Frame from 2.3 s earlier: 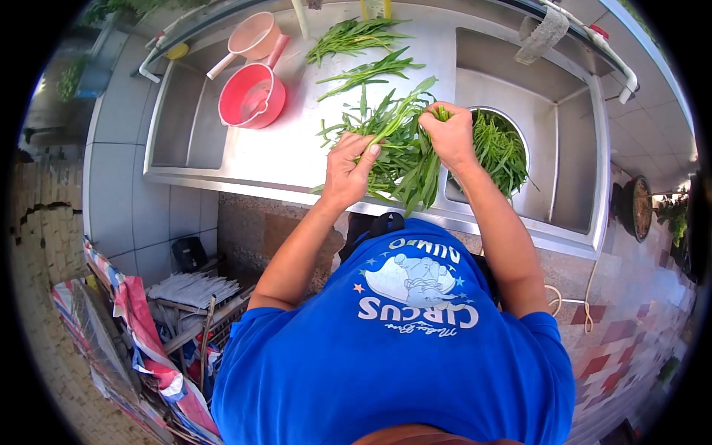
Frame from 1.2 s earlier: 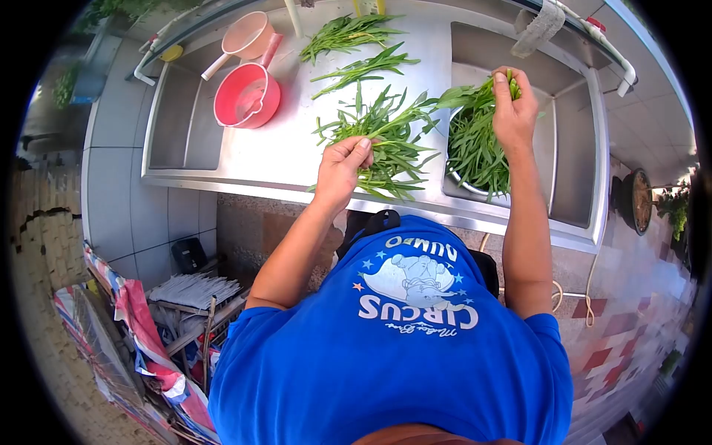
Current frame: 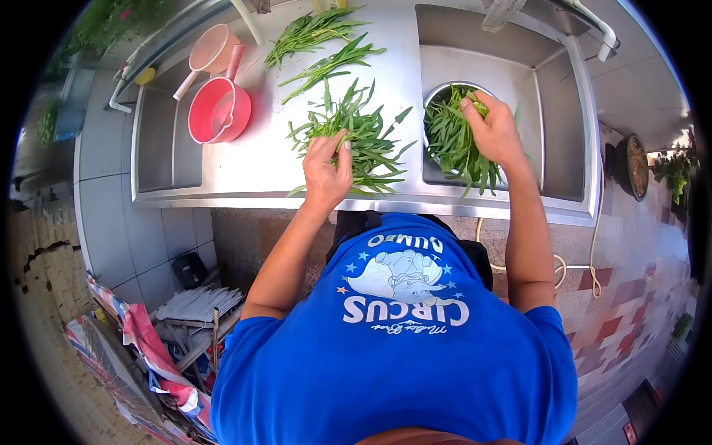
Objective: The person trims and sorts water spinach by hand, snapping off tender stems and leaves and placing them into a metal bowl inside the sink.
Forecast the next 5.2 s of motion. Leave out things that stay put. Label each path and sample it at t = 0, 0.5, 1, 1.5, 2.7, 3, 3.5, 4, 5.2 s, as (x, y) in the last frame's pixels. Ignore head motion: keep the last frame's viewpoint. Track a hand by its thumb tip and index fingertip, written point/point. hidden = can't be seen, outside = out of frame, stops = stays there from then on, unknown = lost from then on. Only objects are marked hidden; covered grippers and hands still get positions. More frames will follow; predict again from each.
leafy handful of water spinach: (472, 139) (467, 124) hidden hidden hidden hidden hidden hidden hidden
slender bunch of water spinach: (332, 65) (332, 65) (332, 65) (333, 64) (266, 72) (261, 89) (284, 85) (317, 83) (415, 158)
left hand: (347, 145)/(346, 133) (322, 153)/(315, 139) (292, 115)/(286, 125) (289, 96)/(286, 85) (249, 123)/(259, 127) (249, 133)/(259, 136) (261, 138)/(270, 141) (275, 137)/(279, 135) (278, 79)/(272, 76)
right hand: (462, 104)/(468, 110) (484, 92)/(489, 90) (488, 136)/(481, 143) (425, 162)/(425, 160) (271, 98)/(265, 93) (255, 137)/(249, 131) (272, 150)/(272, 145) (287, 119)/(291, 110) (408, 134)/(406, 133)

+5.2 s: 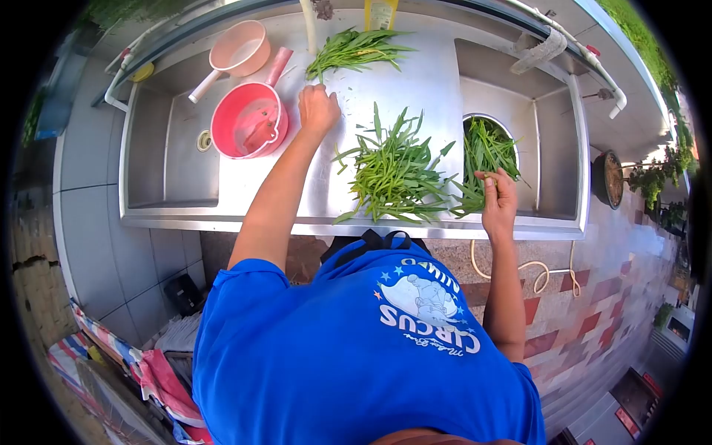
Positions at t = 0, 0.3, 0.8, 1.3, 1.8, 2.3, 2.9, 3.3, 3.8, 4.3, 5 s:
slender bunch of water spinach: (472, 194) (473, 221) (466, 215) (465, 205) hidden hidden hidden hidden hidden hidden hidden
thick bunch of water spinach: (354, 50) (359, 49) (361, 56) (385, 102) (378, 133) (389, 106) (402, 136) (418, 127) (411, 135) (409, 149) (432, 159)
left hand: (333, 96)/(323, 91) (318, 73)/(311, 67) (330, 83)/(333, 87) (353, 134)/(357, 131) (364, 161)/(367, 159) (370, 177)/(369, 172) (376, 175)/(375, 168) (383, 172)/(383, 165) (378, 177)/(378, 168) (380, 179)/(380, 170) (386, 172)/(386, 162)
right hand: (487, 179)/(482, 176) (495, 200)/(489, 197) (483, 184)/(476, 182) (457, 168)/(458, 168) (409, 171)/(410, 162) (404, 158)/(390, 146) (408, 158)/(411, 150) (451, 117)/(442, 124) (428, 151)/(424, 143) (431, 150)/(425, 141) (437, 168)/(433, 166)

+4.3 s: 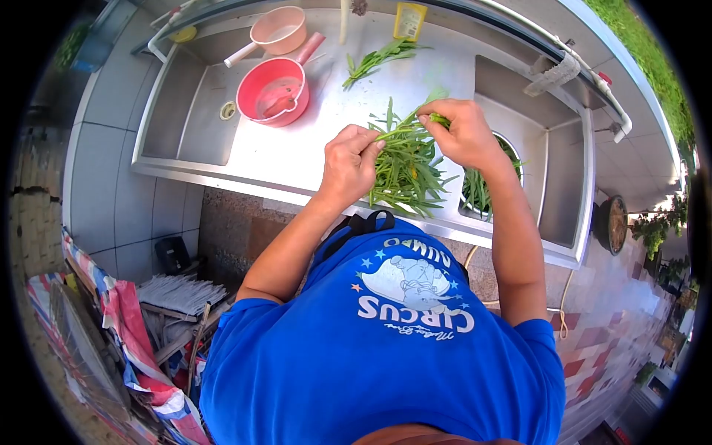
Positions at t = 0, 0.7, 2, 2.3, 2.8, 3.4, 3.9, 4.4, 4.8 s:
thick bunch of water spinach: (409, 125) (430, 137) (417, 126) (429, 127) (415, 123) (413, 121) (412, 122) (387, 104) (412, 109)
left hand: (377, 142)/(379, 134) (384, 139)/(386, 131) (352, 120)/(359, 122) (382, 142)/(389, 144) (368, 133)/(376, 135) (372, 129)/(380, 131) (375, 129)/(382, 132) (353, 129)/(358, 124) (367, 138)/(370, 131)
right hand: (427, 121)/(422, 114) (431, 138)/(428, 137) (449, 146)/(454, 141) (449, 132)/(454, 125) (434, 146)/(439, 139) (422, 151)/(422, 145) (425, 137)/(422, 143) (472, 118)/(476, 125) (450, 102)/(450, 96)

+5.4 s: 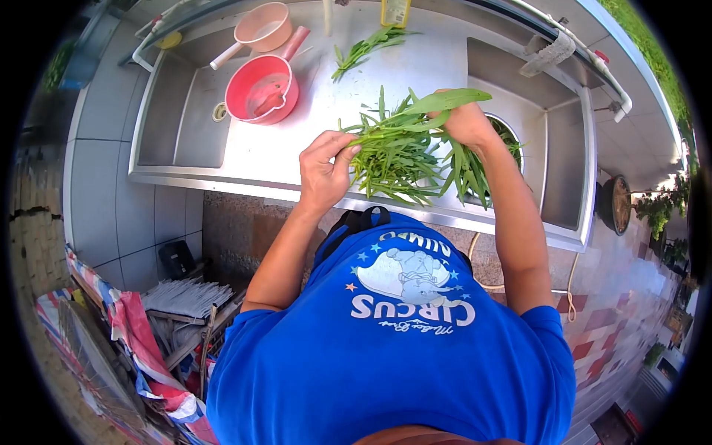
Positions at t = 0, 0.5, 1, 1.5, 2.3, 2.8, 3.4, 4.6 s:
thick bunch of water spinach: (409, 122) (468, 153) (442, 137) (379, 131) (422, 134) (488, 151) (527, 169) hidden
left hand: (354, 146)/(355, 138) (328, 145)/(329, 139) (330, 143)/(330, 136) (342, 146)/(344, 139) (349, 145)/(352, 141) (361, 144)/(351, 132) (339, 86)/(325, 77) (361, 92)/(368, 94)
right hand: (429, 108)/(422, 105) (456, 93)/(458, 101) (413, 104)/(412, 99) (372, 136)/(368, 127) (421, 98)/(416, 102) (533, 105)/(526, 101) (557, 136)/(550, 138) (493, 143)/(489, 147)

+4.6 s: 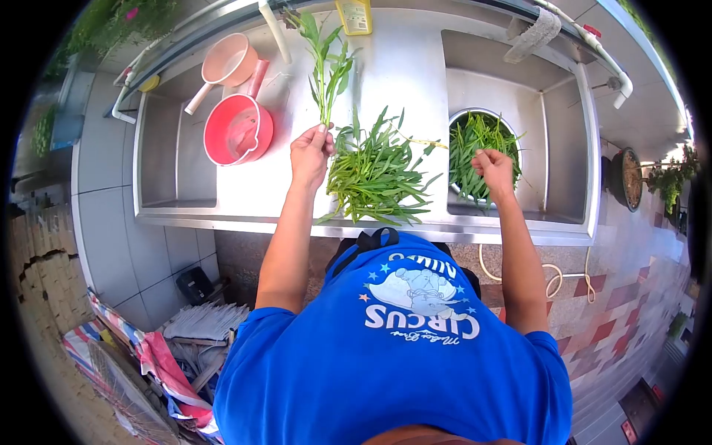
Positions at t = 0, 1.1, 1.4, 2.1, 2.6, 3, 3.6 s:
small bunch of water spinach: (328, 72) (325, 99) (361, 101) (392, 136) (396, 180) (469, 185) (521, 203)
left hand: (323, 126)/(332, 125) (309, 174)/(321, 176) (328, 172)/(336, 171) (340, 185)/(342, 180) (351, 189)/(353, 185) (330, 171)/(333, 165) (376, 216)/(366, 154)
right hand: (477, 151)/(474, 155) (345, 160)/(342, 155) (363, 154)/(359, 157) (390, 164)/(380, 151) (396, 182)/(396, 180) (481, 160)/(477, 155) (558, 184)/(548, 179)

